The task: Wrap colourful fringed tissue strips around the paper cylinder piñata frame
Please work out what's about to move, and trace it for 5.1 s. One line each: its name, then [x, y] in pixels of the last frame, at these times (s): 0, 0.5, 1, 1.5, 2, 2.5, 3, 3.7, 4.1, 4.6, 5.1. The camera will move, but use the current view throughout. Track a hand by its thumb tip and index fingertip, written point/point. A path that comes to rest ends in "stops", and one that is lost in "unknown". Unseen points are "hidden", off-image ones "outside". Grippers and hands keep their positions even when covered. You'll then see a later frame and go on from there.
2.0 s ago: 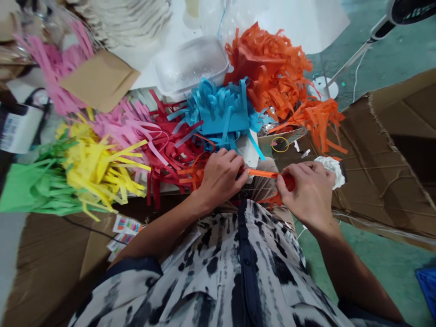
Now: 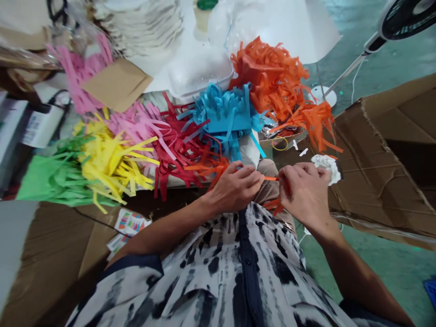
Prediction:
orange fringed tissue strip: [268, 179] [257, 187] [250, 215] [221, 192] [183, 173] [163, 163] [170, 171] [207, 189] [215, 190] [220, 189] [248, 182]
left hand: [257, 184]/[263, 179] [257, 190]/[259, 188] [264, 200]/[261, 185] [238, 160]/[233, 163] [189, 130]/[193, 125] [164, 127]/[169, 134] [184, 149]/[192, 153] [230, 181]/[232, 186] [236, 183]/[240, 186] [248, 185]/[241, 166] [265, 182]/[265, 180]
right hand: [282, 178]/[281, 177] [267, 190]/[264, 189] [271, 181]/[266, 175] [237, 149]/[235, 149] [194, 79]/[197, 84] [203, 77]/[203, 79] [186, 140]/[192, 140] [238, 179]/[241, 175] [242, 184]/[244, 182] [248, 178]/[248, 177] [269, 180]/[274, 189]

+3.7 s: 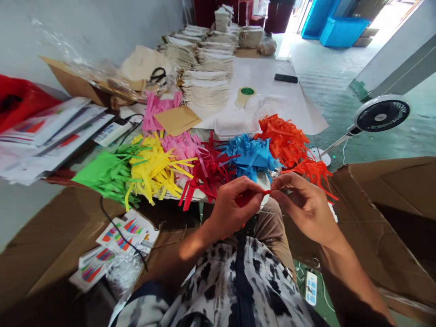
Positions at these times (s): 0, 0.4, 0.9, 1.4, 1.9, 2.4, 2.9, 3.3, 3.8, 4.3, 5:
orange fringed tissue strip: [248, 197] [252, 199] [254, 200] [272, 200] [279, 209] [344, 139] [304, 148] hidden hidden hidden hidden
blue fringed tissue strip: hidden hidden hidden hidden hidden hidden hidden [254, 159] [252, 154] [259, 135] hidden
left hand: [265, 194]/[264, 198] [267, 197]/[269, 200] [276, 199]/[271, 187] [285, 202]/[283, 203] [285, 199]/[281, 206] [267, 179]/[265, 183] [252, 162]/[251, 165] [255, 157]/[256, 157] [247, 150]/[241, 141] [241, 143]/[241, 138] [247, 117]/[250, 94]
right hand: [270, 194]/[272, 192] [271, 199]/[272, 197] [274, 196]/[273, 197] [287, 202]/[290, 210] [291, 198]/[285, 200] [363, 138]/[354, 128] [295, 163]/[291, 157] [264, 161]/[261, 156] [264, 141]/[261, 141] [273, 110]/[270, 110] unknown

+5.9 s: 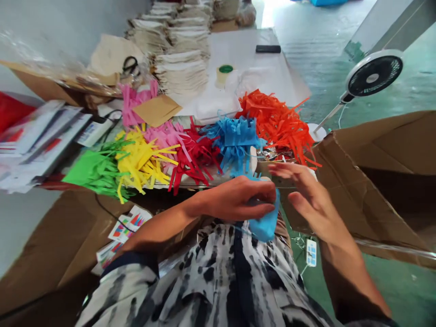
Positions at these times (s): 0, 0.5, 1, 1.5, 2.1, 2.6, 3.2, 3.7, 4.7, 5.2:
blue fringed tissue strip: [264, 216] [247, 186] [258, 176] [257, 172] [256, 172] [259, 170] [262, 173] stops
left hand: [273, 208]/[268, 209] [240, 166]/[238, 160] [256, 193]/[262, 178] [248, 174]/[248, 174] [246, 167]/[243, 169] [258, 178]/[265, 168] [252, 190]/[258, 179] [255, 194]/[259, 184] [245, 170]/[240, 171] [253, 177]/[260, 176]
right hand: [285, 195]/[275, 174] [264, 174]/[273, 183] [265, 178]/[265, 164] [268, 178]/[268, 180] [267, 171]/[275, 179] [268, 171]/[274, 179] [273, 188]/[266, 178] [270, 191]/[266, 184] [272, 176]/[276, 180] [270, 182]/[263, 176]

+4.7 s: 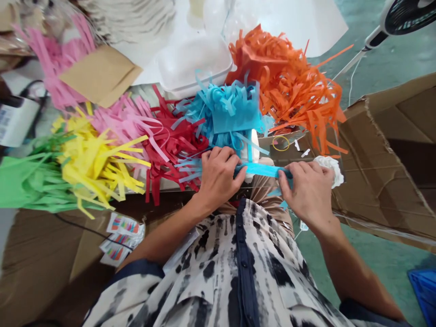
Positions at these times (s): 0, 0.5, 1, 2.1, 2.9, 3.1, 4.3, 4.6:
blue fringed tissue strip: [262, 170] [266, 170] [264, 173] [263, 168] [266, 170] [266, 170] [264, 168] [271, 171]
left hand: [244, 166]/[238, 166] [257, 178]/[266, 173] [234, 174]/[243, 176] [247, 164]/[243, 165] [242, 169]/[246, 173] [257, 171]/[255, 172] [247, 161]/[248, 160] [257, 173]/[264, 170]
right hand: [280, 172]/[285, 175] [278, 181]/[268, 173] [292, 190]/[283, 182] [278, 168]/[284, 172] [294, 183]/[284, 176] [277, 179]/[271, 171] [282, 171]/[285, 173] [285, 174]/[278, 166]

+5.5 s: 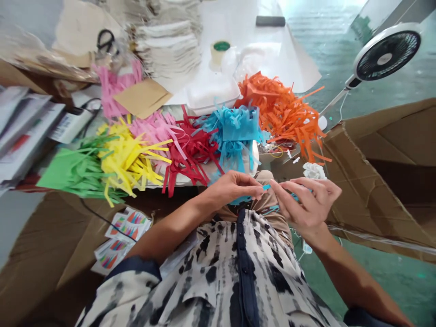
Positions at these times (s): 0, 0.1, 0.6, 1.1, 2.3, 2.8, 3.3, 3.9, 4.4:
blue fringed tissue strip: [264, 188] [261, 188] [250, 188] [233, 179] [192, 176] [187, 184] [194, 186] [214, 172] [222, 176]
left hand: [269, 191]/[264, 198] [267, 190]/[262, 193] [268, 172]/[259, 172] [254, 163]/[247, 163] [203, 149]/[206, 153] [200, 156]/[203, 157] [208, 156]/[211, 158] [230, 163]/[231, 167] [239, 167]/[236, 153]
right hand: [276, 190]/[266, 186] [275, 187]/[266, 183] [263, 159]/[264, 165] [251, 147]/[251, 155] [223, 103]/[223, 101] [220, 98]/[220, 98] [215, 90]/[217, 89] [231, 161]/[234, 159] [238, 162]/[244, 162]

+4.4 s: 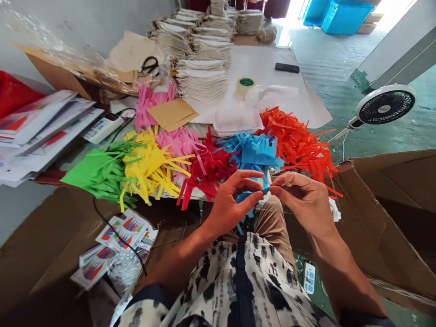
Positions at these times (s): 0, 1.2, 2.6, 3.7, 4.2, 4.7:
blue fringed tissue strip: [249, 200] [255, 207] [390, 152] [301, 146] stops
left hand: [269, 194]/[264, 180] [278, 197]/[268, 196] [289, 162]/[289, 166] [299, 179]/[294, 181] [271, 201]/[262, 207] [254, 200]/[248, 208]
right hand: [267, 189]/[270, 189] [279, 197]/[276, 202] outside [299, 161]/[289, 157] [275, 176]/[270, 178] unknown

